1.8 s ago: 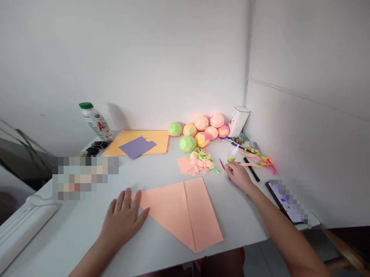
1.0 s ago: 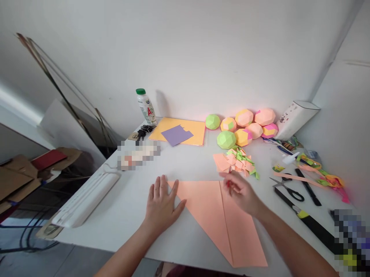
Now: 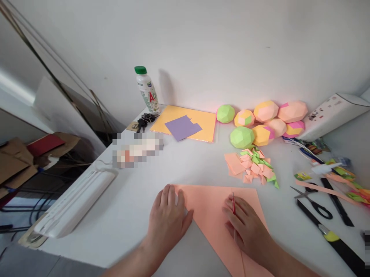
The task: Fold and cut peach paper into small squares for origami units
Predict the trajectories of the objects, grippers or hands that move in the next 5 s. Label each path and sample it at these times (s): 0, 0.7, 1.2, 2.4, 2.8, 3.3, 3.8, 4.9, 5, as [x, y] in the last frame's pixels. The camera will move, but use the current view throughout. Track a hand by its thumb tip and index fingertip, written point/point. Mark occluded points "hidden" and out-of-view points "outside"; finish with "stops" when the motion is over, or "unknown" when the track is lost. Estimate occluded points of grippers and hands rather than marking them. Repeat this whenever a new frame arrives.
thin red pen: [234, 211] [246, 183] [249, 193] [253, 187] [268, 219] outside outside stops
left hand: [188, 206]/[181, 194] [231, 235]/[231, 201] [230, 240]/[231, 200] [230, 240]/[230, 201] [224, 227]/[226, 204] outside/[229, 213] stops
right hand: [232, 219]/[222, 209] [249, 179]/[236, 182] [236, 188]/[243, 193] [238, 180]/[245, 186] [248, 208]/[255, 216] [254, 259]/[263, 273] outside stops

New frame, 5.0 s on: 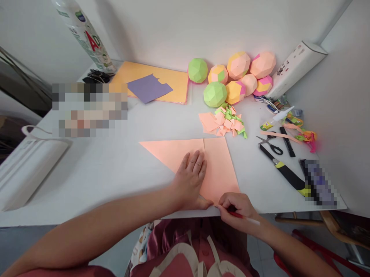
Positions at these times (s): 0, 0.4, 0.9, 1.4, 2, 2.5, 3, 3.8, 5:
large folded peach paper sheet: [200, 166] [200, 166] [200, 166] [200, 166] [201, 168] [200, 169] [201, 169] [200, 169] [197, 174]
thin red pen: [236, 214] [244, 192] [233, 196] [232, 198] [232, 198] [237, 189] [236, 184] [236, 184] [212, 138]
left hand: [213, 202]/[205, 162] [214, 200]/[206, 163] [193, 157]/[190, 139] [192, 160]/[186, 140] [199, 154]/[204, 140] [195, 152]/[192, 140] [192, 149]/[191, 142] [188, 151]/[185, 143] [195, 166]/[197, 153]
right hand: [219, 206]/[228, 214] [234, 188]/[232, 192] [227, 187]/[219, 177] [225, 188]/[218, 180] [226, 188]/[218, 181] [228, 182]/[228, 168] [226, 177]/[228, 166] [226, 177]/[229, 166] [205, 131]/[206, 123]

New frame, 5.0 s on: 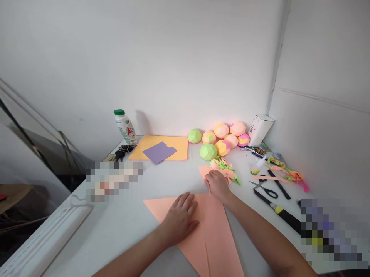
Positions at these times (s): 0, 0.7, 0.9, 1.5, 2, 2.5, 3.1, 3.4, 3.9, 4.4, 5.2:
large folded peach paper sheet: [198, 229] [191, 231] [191, 231] [191, 231] [187, 233] [184, 224] stops
thin red pen: [209, 187] [216, 184] [217, 183] [222, 184] [224, 222] [222, 218] [222, 219] [223, 218] [230, 211] stops
small peach paper square: [206, 172] [207, 173] [208, 173] [211, 171] [211, 205] [207, 200] [207, 200] [208, 199] [209, 196] stops
left hand: [196, 220]/[196, 205] [193, 222]/[193, 207] [192, 222]/[193, 207] [190, 222]/[192, 208] [203, 232]/[208, 216] [204, 230]/[206, 215] stops
right hand: [202, 181]/[202, 174] [208, 183]/[207, 175] [208, 183]/[208, 176] [215, 179]/[210, 182] [219, 214]/[213, 219] [222, 214]/[214, 216] [221, 216]/[213, 218] [221, 216]/[213, 217] [222, 207]/[217, 209] stops

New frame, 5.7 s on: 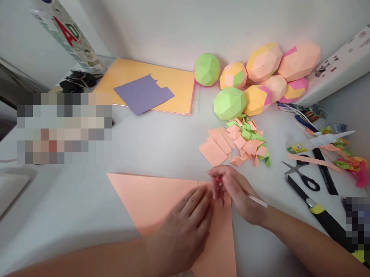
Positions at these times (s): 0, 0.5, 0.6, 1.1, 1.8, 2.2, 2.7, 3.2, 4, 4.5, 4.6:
large folded peach paper sheet: [182, 223] [182, 223] [182, 223] [182, 223] [182, 223] [182, 223] [177, 202] [177, 201] [175, 195] stops
thin red pen: [240, 192] [229, 189] [229, 187] [230, 188] [232, 177] [234, 196] [234, 243] outside [254, 260] stops
small peach paper square: [220, 196] [213, 195] [213, 195] [213, 195] [213, 195] [209, 182] [203, 217] [211, 252] [214, 250] stops
left hand: [208, 227]/[214, 205] [210, 227]/[215, 202] [210, 227]/[215, 202] [208, 228]/[214, 205] [207, 227]/[213, 204] [202, 207]/[206, 188] [184, 183]/[193, 179] [206, 226]/[207, 203] [205, 229]/[209, 205] [205, 229]/[208, 208] [205, 229]/[208, 208]
right hand: [225, 179]/[210, 181] [208, 183]/[213, 190] [207, 182]/[212, 189] [206, 182]/[213, 189] [210, 172]/[216, 177] [219, 186]/[210, 176] [223, 226]/[207, 219] [235, 260]/[214, 266] [232, 249]/[221, 243] [232, 252]/[222, 246] [232, 252]/[222, 246]

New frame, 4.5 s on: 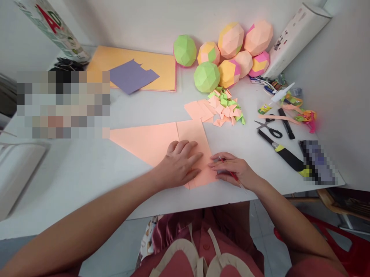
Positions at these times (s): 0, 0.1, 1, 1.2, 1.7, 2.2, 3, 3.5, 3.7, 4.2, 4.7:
thin red pen: [233, 174] [233, 174] [234, 178] [236, 182] stops
left hand: [198, 168]/[199, 156] [198, 168]/[200, 156] [198, 167]/[199, 157] [198, 167]/[198, 158] [197, 167]/[198, 158] [197, 167]/[198, 157] [202, 171]/[204, 177] stops

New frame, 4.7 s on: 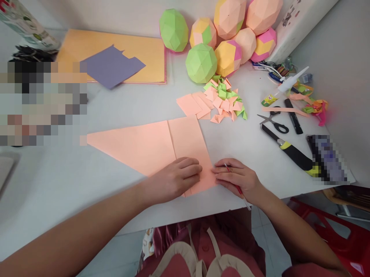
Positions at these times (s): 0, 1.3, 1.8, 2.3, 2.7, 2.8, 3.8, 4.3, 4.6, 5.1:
large folded peach paper sheet: [165, 152] [165, 152] [165, 152] [165, 152] [165, 152] [165, 152] [165, 152] [165, 152] [165, 152] [175, 162]
thin red pen: [238, 187] [207, 210] [204, 204] [205, 205] [204, 205] [204, 205] [268, 189] [254, 153] [259, 152] [259, 152]
small peach paper square: [205, 178] [206, 172] [206, 172] [206, 172] [206, 172] [206, 172] [239, 160] [246, 161] stops
left hand: [198, 178]/[200, 184] [196, 183]/[192, 182] [196, 181]/[188, 183] [195, 183]/[189, 184] [195, 183]/[188, 184] [195, 182]/[188, 184] [161, 131]/[174, 132] [161, 137]/[153, 123] [161, 136]/[151, 124] [154, 132]/[148, 128]
right hand: [220, 180]/[214, 179] [200, 201]/[197, 205] [199, 194]/[199, 200] [200, 195]/[198, 200] [200, 195]/[198, 201] [200, 194]/[198, 201] [253, 167]/[244, 155] [255, 144]/[238, 137] [232, 152]/[216, 150] [209, 163]/[199, 160]

